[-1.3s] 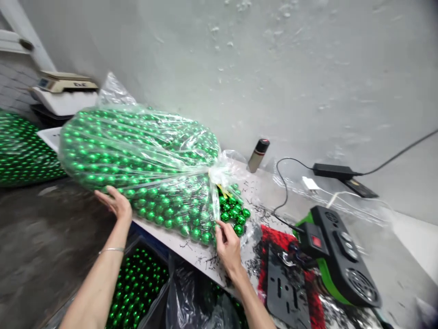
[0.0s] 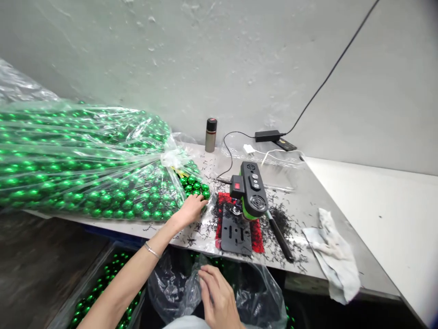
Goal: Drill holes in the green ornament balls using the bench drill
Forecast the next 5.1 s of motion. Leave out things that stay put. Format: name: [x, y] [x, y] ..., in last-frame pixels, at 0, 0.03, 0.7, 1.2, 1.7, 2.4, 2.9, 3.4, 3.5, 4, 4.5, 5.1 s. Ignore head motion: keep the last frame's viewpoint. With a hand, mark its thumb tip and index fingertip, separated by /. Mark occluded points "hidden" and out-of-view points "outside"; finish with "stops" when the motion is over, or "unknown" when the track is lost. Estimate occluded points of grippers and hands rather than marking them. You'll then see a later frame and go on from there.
bench drill lever with black handle: [281, 240] [281, 240] [281, 240] [281, 240] [281, 240] [263, 253] [281, 247] [274, 252] stops
green ornament ball: hidden hidden [220, 221] [235, 227] [238, 228] [238, 228] [236, 246] hidden hidden hidden hidden hidden
green ornament ball: hidden hidden hidden hidden hidden hidden hidden hidden [211, 195] [222, 225] [234, 226] [238, 227]
left hand: [199, 208]/[207, 205] [199, 207]/[207, 204] [219, 217]/[218, 220] [237, 232]/[235, 222] [240, 233]/[238, 223] [241, 233]/[238, 222] [242, 260]/[237, 239] [209, 199]/[213, 192] [211, 199]/[213, 191] [228, 227]/[224, 221] [238, 229]/[236, 220] [241, 232]/[238, 223]
right hand: [206, 282]/[196, 273] [208, 282]/[198, 273] [227, 295]/[218, 286] [233, 298]/[223, 288] [272, 245]/[289, 228] [260, 245]/[252, 249] [273, 227]/[265, 240] [268, 233]/[260, 244] [268, 233]/[260, 247] [270, 229]/[262, 242] [270, 228]/[264, 243] [269, 231]/[263, 246]

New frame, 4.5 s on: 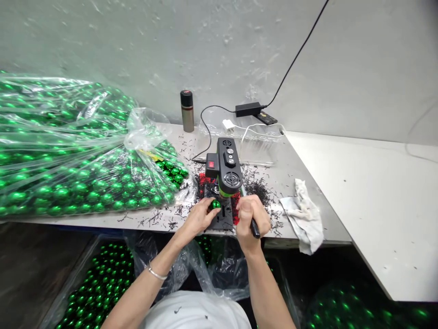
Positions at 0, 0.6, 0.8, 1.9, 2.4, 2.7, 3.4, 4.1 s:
green ornament ball: [216, 205] [220, 206] [220, 206] [213, 237] hidden hidden hidden hidden
green ornament ball: hidden hidden hidden hidden [184, 178] [194, 192] [208, 214] hidden
left hand: [219, 208]/[218, 199] [222, 210]/[220, 202] [221, 209]/[220, 202] [211, 219]/[204, 197] [189, 182]/[188, 173] [193, 191]/[195, 183] [212, 215]/[214, 208] [277, 291]/[276, 291]
right hand: [244, 203]/[238, 219] [243, 207]/[238, 221] [242, 213]/[235, 224] [246, 203]/[239, 218] [244, 207]/[237, 223] [244, 207]/[238, 221] [243, 206]/[238, 221] [237, 207]/[237, 218]

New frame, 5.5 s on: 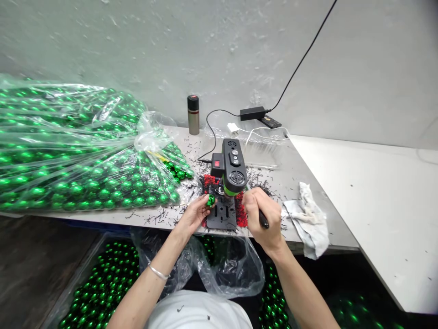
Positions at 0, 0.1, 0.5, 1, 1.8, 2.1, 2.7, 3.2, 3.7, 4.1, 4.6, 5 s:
bench drill lever with black handle: [259, 214] [260, 213] [260, 212] [258, 217] [240, 223] [255, 225] [253, 224] [253, 224] [252, 223] [252, 225] [250, 227] [246, 229]
green ornament ball: [211, 200] [212, 201] [217, 202] [222, 207] [223, 206] [223, 207] hidden hidden hidden hidden hidden hidden
green ornament ball: hidden hidden hidden hidden hidden hidden [188, 174] [195, 179] [213, 204] [222, 205] [223, 208] [224, 208]
left hand: [210, 196]/[210, 197] [213, 197]/[212, 195] [220, 203]/[216, 197] [223, 211]/[222, 202] [224, 211]/[223, 202] [224, 210]/[222, 201] [187, 181]/[191, 176] [196, 178]/[194, 172] [217, 206]/[214, 199] [223, 209]/[221, 200] stops
right hand: [248, 197]/[245, 211] [248, 195]/[244, 210] [249, 194]/[246, 210] [247, 201]/[242, 213] [237, 219]/[233, 224] [247, 208]/[243, 222] [247, 207]/[243, 222] [247, 208]/[241, 222] [245, 207]/[241, 222] [245, 209]/[241, 224] [245, 212]/[239, 224] [243, 219]/[235, 224]

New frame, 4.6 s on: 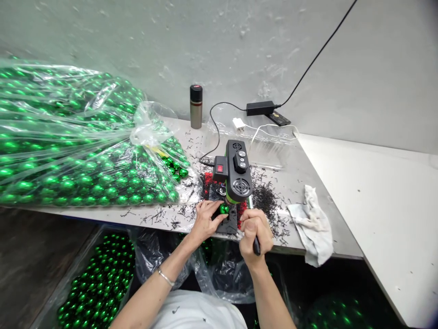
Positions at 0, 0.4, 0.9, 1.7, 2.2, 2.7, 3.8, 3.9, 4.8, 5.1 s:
bench drill lever with black handle: [255, 239] [249, 238] [249, 238] [266, 233] [266, 236] [264, 236] [249, 240] [249, 239] [267, 232] [259, 238]
green ornament ball: hidden hidden hidden hidden [191, 193] [200, 204] [224, 209] [225, 208] [221, 222] [210, 275]
left hand: [225, 214]/[224, 203] [225, 214]/[224, 203] [225, 213]/[225, 203] [187, 176]/[189, 173] [193, 188]/[196, 184] [199, 198]/[201, 191] [226, 212]/[224, 202] [226, 212]/[225, 203] [227, 228]/[225, 214] [208, 211]/[205, 201]
right hand: [249, 221]/[242, 233] [246, 227]/[237, 231] [247, 224]/[239, 233] [256, 218]/[249, 225] [260, 218]/[248, 230] [260, 219]/[248, 231] [247, 230]/[240, 237] [245, 231]/[238, 237] [259, 214]/[249, 225] [253, 220]/[246, 233]

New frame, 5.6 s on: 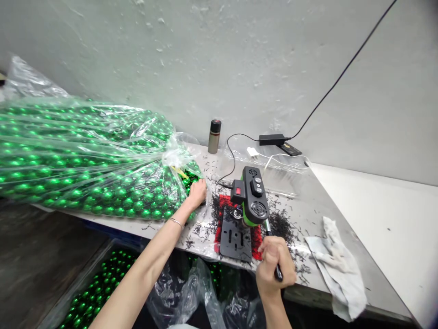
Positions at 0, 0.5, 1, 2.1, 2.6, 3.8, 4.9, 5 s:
bench drill lever with black handle: [275, 263] [276, 262] [277, 262] [278, 260] [274, 264] [272, 265] [269, 267] [267, 267]
green ornament ball: hidden [219, 216] [236, 231] [236, 235] hidden hidden hidden hidden
left hand: [205, 189]/[206, 185] [221, 214]/[218, 216] [238, 236]/[238, 226] [238, 242]/[237, 230] [196, 202]/[199, 199] [237, 236]/[236, 225] [240, 238]/[238, 229] [240, 238]/[238, 230]
right hand: [270, 246]/[264, 261] [271, 244]/[264, 259] [271, 244]/[263, 257] [272, 245]/[262, 254] [270, 246]/[261, 261] [267, 247]/[260, 261] [264, 253]/[256, 261] [262, 254]/[254, 261]

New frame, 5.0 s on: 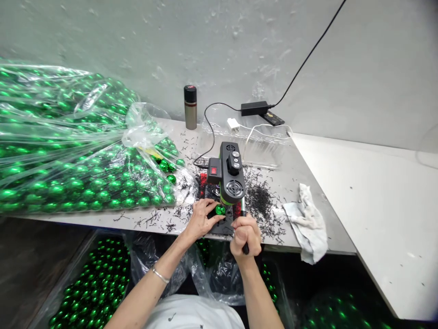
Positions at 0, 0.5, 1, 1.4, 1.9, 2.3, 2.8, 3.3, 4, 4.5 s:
bench drill lever with black handle: [245, 240] [243, 239] [242, 239] [241, 238] [259, 237] [254, 238] [254, 238] [255, 238] [258, 236] [252, 240]
green ornament ball: [220, 209] [221, 209] [220, 210] [219, 210] [223, 252] [210, 274] hidden hidden hidden hidden
green ornament ball: hidden hidden hidden hidden hidden hidden [186, 183] [207, 203] [219, 212] [220, 210]
left hand: [222, 214]/[221, 207] [222, 215]/[221, 207] [223, 215]/[222, 206] [223, 216]/[221, 207] [222, 258]/[226, 239] [177, 185]/[181, 181] [186, 183]/[187, 176] [207, 201]/[207, 195] [220, 217]/[220, 206] [222, 214]/[221, 205]
right hand: [241, 230]/[233, 237] [240, 234]/[232, 237] [240, 234]/[231, 237] [240, 232]/[232, 238] [251, 218]/[244, 232] [249, 220]/[243, 237] [246, 221]/[240, 237] [248, 220]/[241, 235] [250, 218]/[242, 230] [244, 225]/[238, 236]

